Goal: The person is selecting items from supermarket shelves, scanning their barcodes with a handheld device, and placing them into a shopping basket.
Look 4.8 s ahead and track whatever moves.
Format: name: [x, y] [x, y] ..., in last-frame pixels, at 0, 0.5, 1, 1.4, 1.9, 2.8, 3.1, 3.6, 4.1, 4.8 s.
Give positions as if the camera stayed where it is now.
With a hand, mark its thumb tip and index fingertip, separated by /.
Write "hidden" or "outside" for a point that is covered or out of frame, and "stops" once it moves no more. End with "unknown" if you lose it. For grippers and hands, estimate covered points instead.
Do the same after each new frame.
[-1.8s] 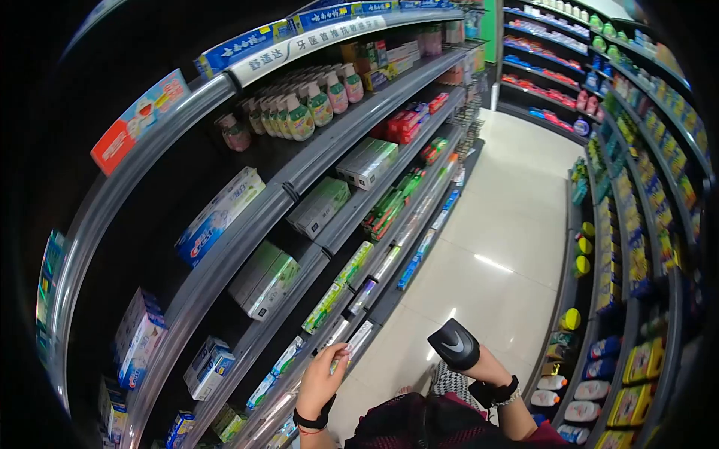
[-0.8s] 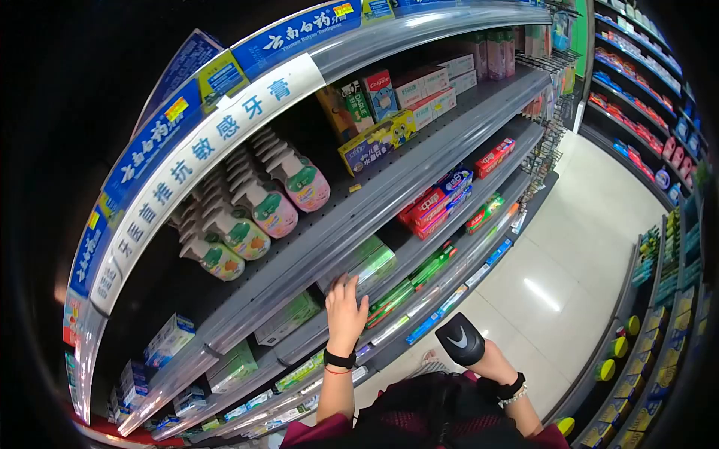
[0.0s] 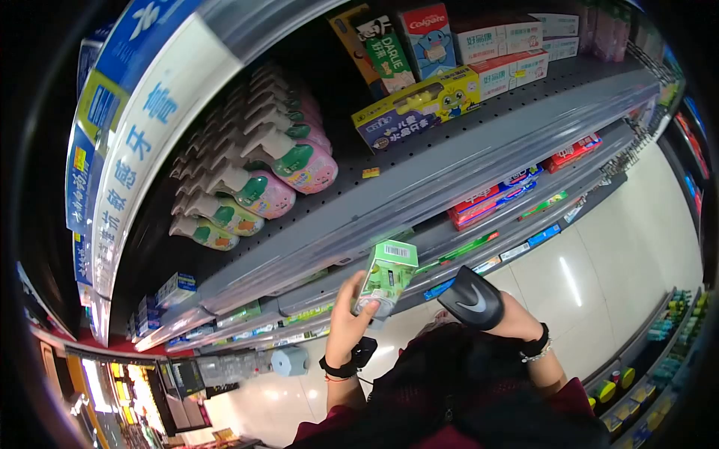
black handheld barcode scanner: [472, 299] [533, 313] [537, 355] [474, 400] outside outside outside outside outside outside
green and silver toothpaste box: [385, 280] [456, 351] [469, 400] [438, 443] outside outside outside outside outside outside
left hand: [379, 302]/[359, 273] [446, 354]/[451, 338] [463, 411]/[458, 389] outside/[427, 439] outside outside outside outside outside outside
right hand: [472, 326]/[466, 294] [541, 336]/[526, 310] [542, 374]/[527, 362] [490, 410]/[468, 404] outside outside outside outside outside outside

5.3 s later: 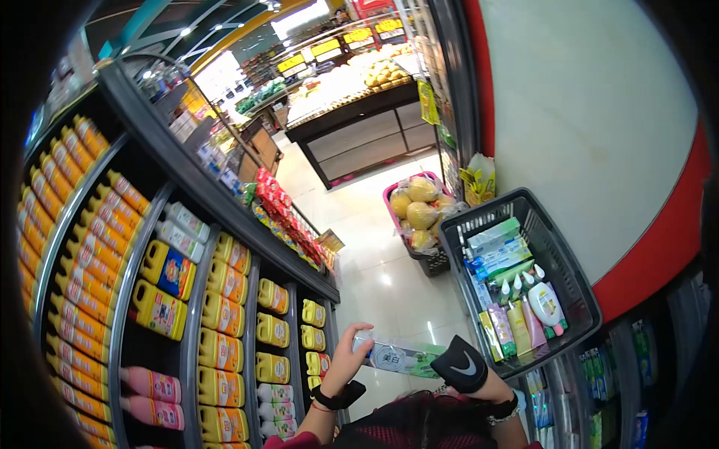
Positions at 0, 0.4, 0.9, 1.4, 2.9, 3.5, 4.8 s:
black handheld barcode scanner: [461, 365] [505, 318] [493, 273] [493, 284] outside hidden hidden
green and silver toothpaste box: [400, 357] [456, 290] [513, 217] [528, 230] hidden hidden hidden
left hand: [372, 342]/[369, 328] [451, 257]/[456, 245] [502, 205]/[509, 197] [513, 238]/[533, 229] outside unknown
right hand: [446, 395]/[449, 355] [485, 337]/[503, 303] [474, 276]/[498, 265] [475, 281]/[496, 281] outside unknown

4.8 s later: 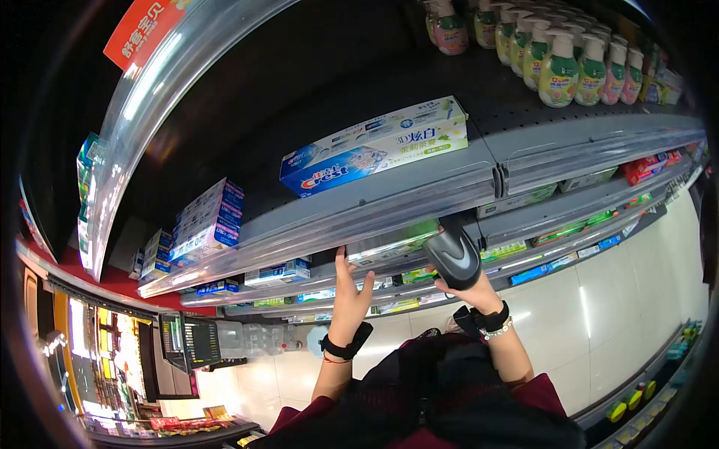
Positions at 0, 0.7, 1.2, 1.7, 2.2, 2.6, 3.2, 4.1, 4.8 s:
black handheld barcode scanner: [453, 254] [378, 390] outside outside outside [207, 418] [189, 375] [189, 362] [189, 360]
green and silver toothpaste box: [391, 242] [326, 357] [268, 441] outside outside [209, 448] [172, 386] [175, 338] [180, 331]
left hand: [373, 275]/[342, 247] [320, 346]/[293, 342] [266, 434]/[247, 441] outside outside outside [179, 398]/[176, 397] [177, 347]/[174, 343] [184, 353]/[185, 353]
right hand: [434, 288]/[435, 254] [379, 416]/[351, 390] outside outside outside [213, 429]/[206, 418] [191, 388]/[189, 375] [187, 370]/[190, 363] [188, 367]/[190, 360]

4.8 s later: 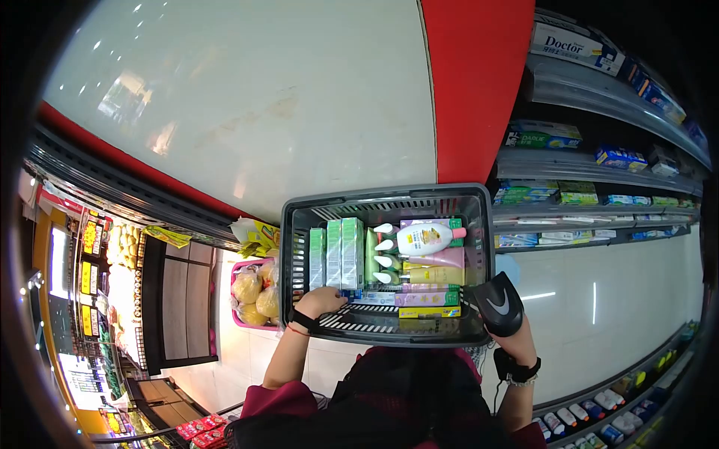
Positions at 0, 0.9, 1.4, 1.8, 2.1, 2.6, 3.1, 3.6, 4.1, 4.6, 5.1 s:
black handheld barcode scanner: [497, 304] [501, 302] [499, 285] [522, 282] [591, 305] [638, 347] [648, 368] [678, 303] [694, 213] [679, 192] [681, 200]
blue and white toothpaste box: [665, 163] [665, 163] [665, 163] [665, 163] [665, 163] [665, 163] [665, 163] [665, 163] [665, 163] [668, 178] [680, 199]
left hand: [347, 301]/[337, 300] [326, 270]/[311, 257] [351, 248]/[353, 235] [486, 350]/[505, 335] [562, 361]/[575, 345] [641, 366]/[644, 357] [673, 322]/[675, 317] [690, 239]/[690, 235] [687, 180]/[689, 172] [681, 188]/[681, 172] [691, 210]/[694, 195]
right hand: [485, 328]/[491, 305] [489, 325]/[493, 304] [488, 311]/[495, 284] [514, 305]/[518, 287] [584, 325]/[588, 307] [630, 361]/[635, 347] [643, 375]/[646, 367] [676, 311]/[675, 305] [693, 223]/[693, 204] [680, 209]/[678, 195] [682, 218]/[680, 194]

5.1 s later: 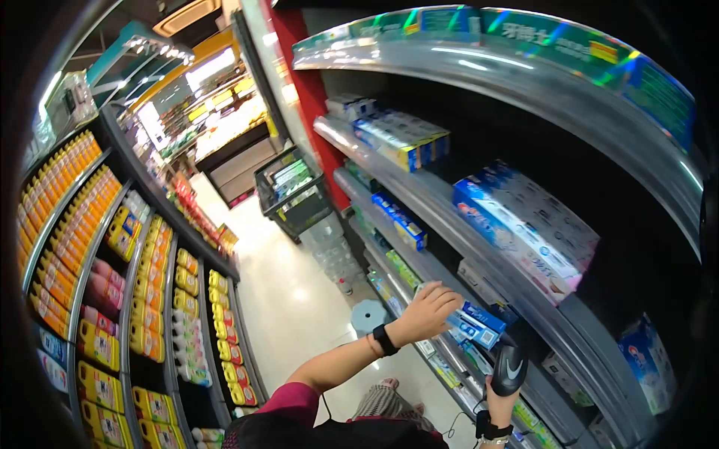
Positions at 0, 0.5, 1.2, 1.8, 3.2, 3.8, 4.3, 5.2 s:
black handheld barcode scanner: [509, 368] [517, 382] [517, 380] [514, 378] [290, 317] [245, 264] [253, 210] [266, 191]
blue and white toothpaste box: [463, 315] [407, 375] [388, 369] [379, 358] [266, 299] [215, 278] [221, 209] [293, 145]
left hand: [446, 324]/[460, 304] [401, 383]/[395, 367] [387, 376]/[379, 371] [373, 359]/[387, 359] [270, 304]/[277, 308] [218, 291]/[221, 293] [224, 221]/[226, 222] [291, 156]/[297, 154]
right hand: [484, 384]/[516, 363] [494, 388]/[515, 373] [495, 378]/[501, 385] [497, 379]/[497, 383] [292, 323]/[293, 314] [251, 266]/[250, 260] [248, 216]/[256, 206] [261, 191]/[270, 190]

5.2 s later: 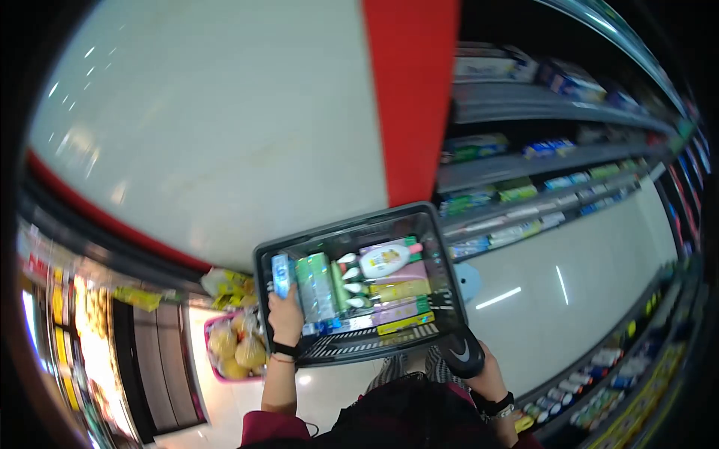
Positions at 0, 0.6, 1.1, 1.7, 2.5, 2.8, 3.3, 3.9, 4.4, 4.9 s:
black handheld barcode scanner: [462, 351] [532, 347] [608, 356] [628, 370] [664, 300] [669, 293] [683, 299] [681, 302] [678, 283] [678, 242]
blue and white toothpaste box: [282, 283] [370, 303] hidden hidden hidden hidden hidden hidden hidden hidden
left hand: [292, 303]/[293, 287] [456, 317]/[461, 299] [610, 310]/[617, 299] [646, 314]/[649, 309] [643, 293]/[639, 292] [658, 280]/[657, 277] [683, 281]/[683, 278] [684, 283]/[684, 280] [677, 269]/[676, 268] [669, 231]/[668, 229]
right hand: [454, 366]/[465, 341] [528, 364]/[537, 345] [602, 368]/[610, 360] [623, 376]/[626, 376] [664, 306]/[663, 304] [669, 299]/[669, 297] [682, 304]/[683, 302] [680, 308]/[681, 305] [678, 289]/[679, 287] [679, 247]/[679, 244]

